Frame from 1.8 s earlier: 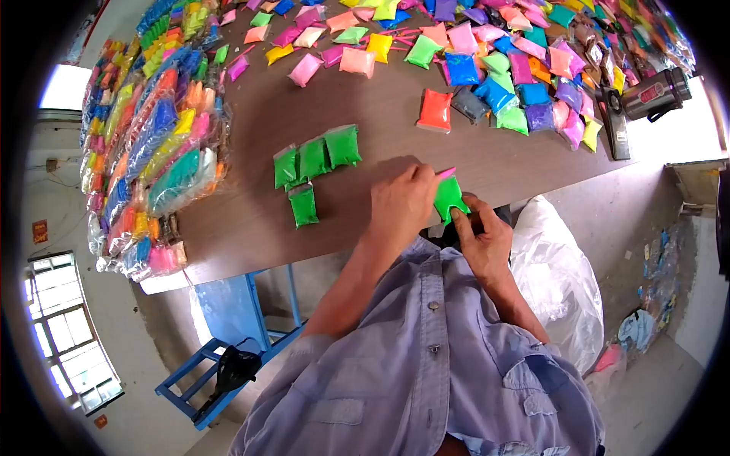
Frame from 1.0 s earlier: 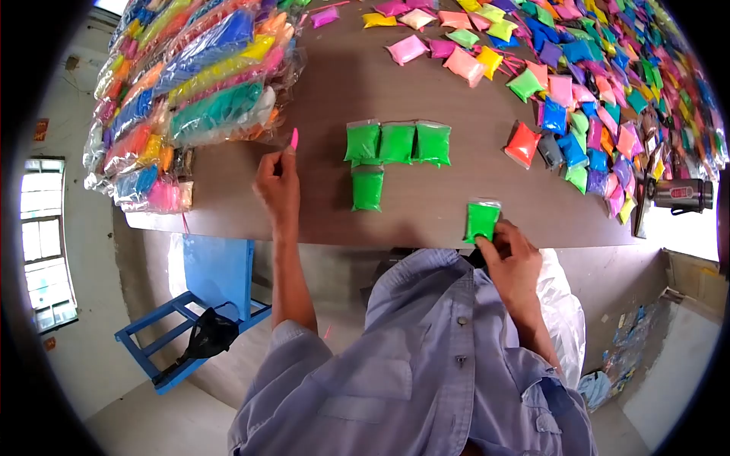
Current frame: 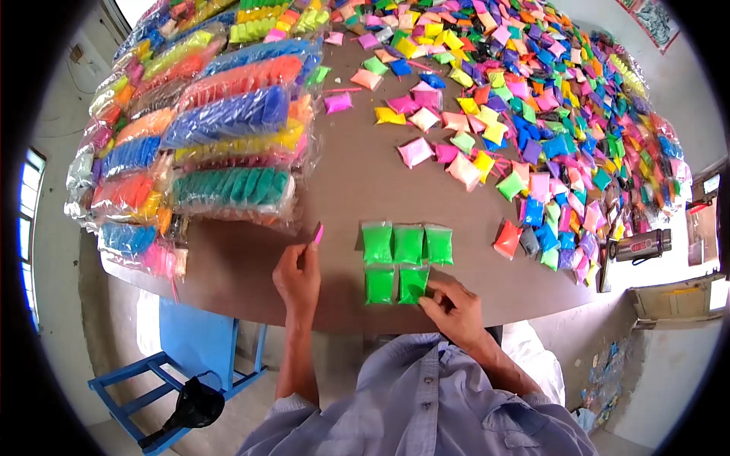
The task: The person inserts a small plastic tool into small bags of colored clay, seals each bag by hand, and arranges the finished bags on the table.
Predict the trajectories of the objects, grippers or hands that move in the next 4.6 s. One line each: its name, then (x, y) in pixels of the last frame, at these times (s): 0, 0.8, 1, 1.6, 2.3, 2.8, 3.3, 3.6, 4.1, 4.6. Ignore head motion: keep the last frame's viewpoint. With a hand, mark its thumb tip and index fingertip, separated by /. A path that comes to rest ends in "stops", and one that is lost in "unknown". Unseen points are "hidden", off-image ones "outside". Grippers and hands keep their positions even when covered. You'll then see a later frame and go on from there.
small bag of green clay: hidden (407, 29) (407, 29) (445, 45) (497, 253) (500, 285) (500, 299) (497, 301) (506, 301) (508, 297)
left hand: (312, 245)/(309, 250) (315, 238)/(312, 241) (313, 242)/(310, 246) (309, 244)/(305, 248) (321, 238)/(317, 238) (491, 299)/(481, 284) (495, 305)/(487, 296) (490, 303)/(485, 296) (498, 307)/(488, 300) (498, 299)/(487, 298)
right hand: (424, 300)/(430, 287) (460, 88)/(460, 82) (422, 44)/(422, 39) (449, 46)/(450, 44) (502, 250)/(506, 234) (495, 284)/(498, 267) (499, 295)/(497, 291) (497, 298)/(495, 292) (504, 295)/(499, 293) (500, 292)/(497, 295)

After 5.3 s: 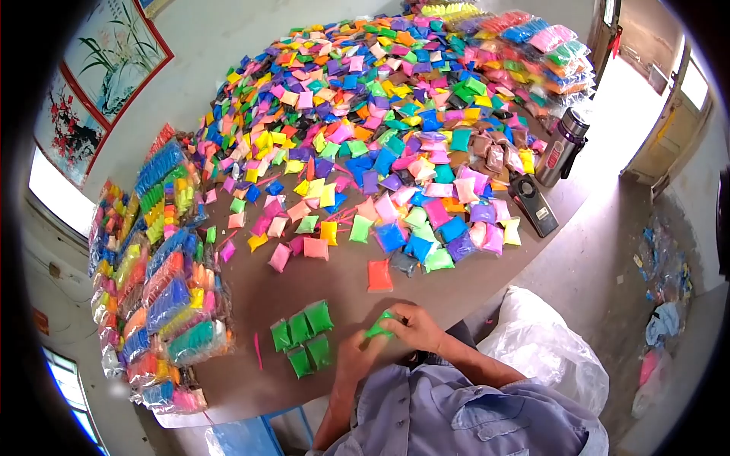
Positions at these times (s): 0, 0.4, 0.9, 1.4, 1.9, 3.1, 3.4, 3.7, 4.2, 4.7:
left hand: (380, 338)/(378, 341) (374, 337)/(373, 339) (369, 331)/(368, 333) (362, 328)/(364, 327) (370, 328)/(369, 328) (379, 332)/(376, 337) (376, 331)/(375, 335) (372, 331)/(375, 334) (373, 331)/(374, 331) (373, 330)/(374, 328)

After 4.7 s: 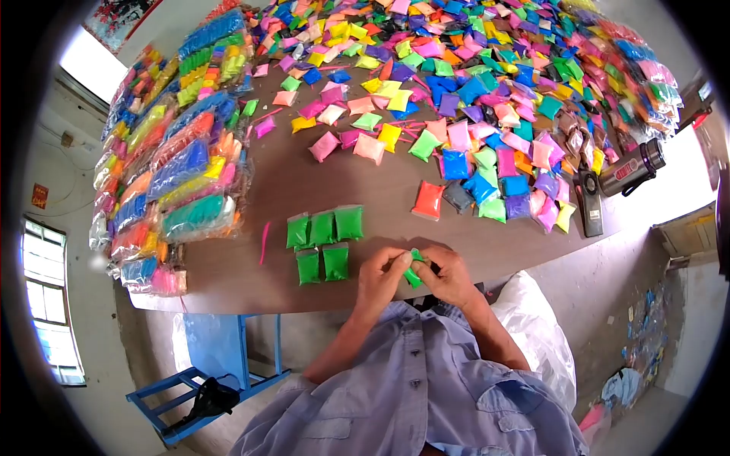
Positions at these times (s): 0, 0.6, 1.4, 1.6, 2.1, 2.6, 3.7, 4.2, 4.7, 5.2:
small bag of green clay: (414, 268) (411, 272) (410, 263) (414, 257) (415, 257) (416, 258) (419, 249) (414, 251) (413, 266) (411, 263)
left hand: (406, 257)/(407, 255) (406, 255)/(407, 257) (400, 255)/(401, 259) (404, 256)/(405, 260) (411, 259)/(407, 262) (414, 267)/(410, 262) (409, 259)/(405, 269) (408, 250)/(411, 255) (411, 259)/(403, 272) (411, 261)/(406, 264)
right hand: (417, 264)/(417, 261) (414, 269)/(418, 266) (414, 263)/(416, 261) (419, 258)/(419, 259) (421, 253)/(418, 253) (422, 250)/(422, 254) (432, 246)/(434, 243) (431, 250)/(430, 246) (421, 253)/(418, 247) (420, 251)/(416, 249)

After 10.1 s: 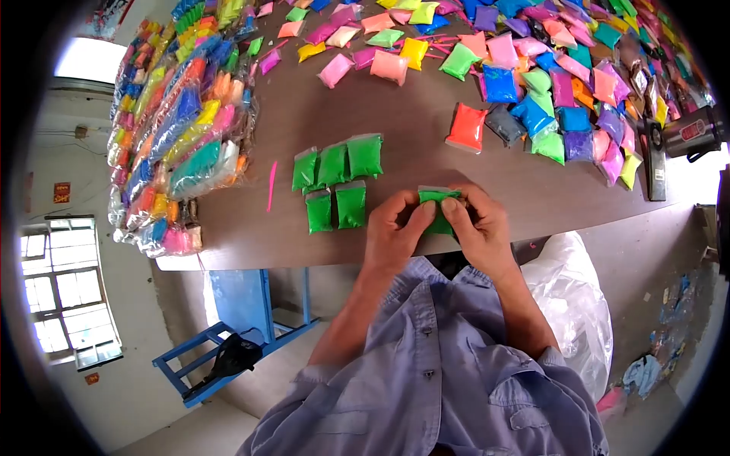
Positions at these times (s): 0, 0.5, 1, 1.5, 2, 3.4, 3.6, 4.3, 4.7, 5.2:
small bag of green clay: (438, 209) (441, 216) (439, 213) (435, 210) (436, 206) (440, 224) (443, 219) (440, 197) (448, 204) (437, 212)
left hand: (432, 204)/(433, 202) (429, 198)/(430, 197) (437, 210)/(429, 220) (433, 218)/(433, 212) (428, 221)/(427, 213) (427, 208)/(429, 207) (428, 203)/(429, 202) (440, 224)/(427, 201) (435, 224)/(427, 203) (425, 216)/(421, 204)

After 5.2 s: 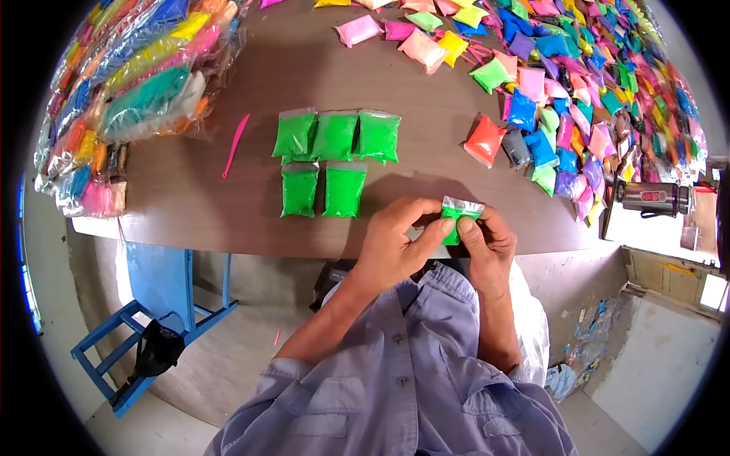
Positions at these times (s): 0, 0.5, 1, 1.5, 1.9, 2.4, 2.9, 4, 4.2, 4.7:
pink plastic clay tool: (235, 145) (235, 145) (235, 145) (235, 145) (235, 145) (235, 145) (235, 145) (235, 145) (238, 140) (220, 133)
left hand: (447, 222)/(443, 208) (444, 219)/(437, 214) (450, 226)/(446, 216) (455, 230)/(452, 215) (447, 228)/(443, 216) (446, 221)/(440, 214) (447, 223)/(441, 212) (399, 222)/(389, 206) (259, 163)/(249, 164) (227, 147)/(224, 144)
right hand: (467, 220)/(459, 206) (454, 224)/(453, 212) (473, 217)/(467, 203) (467, 221)/(469, 198) (467, 225)/(469, 200) (457, 228)/(458, 207) (452, 223)/(454, 208) (454, 226)/(456, 210) (453, 226)/(460, 202) (462, 243)/(478, 221)

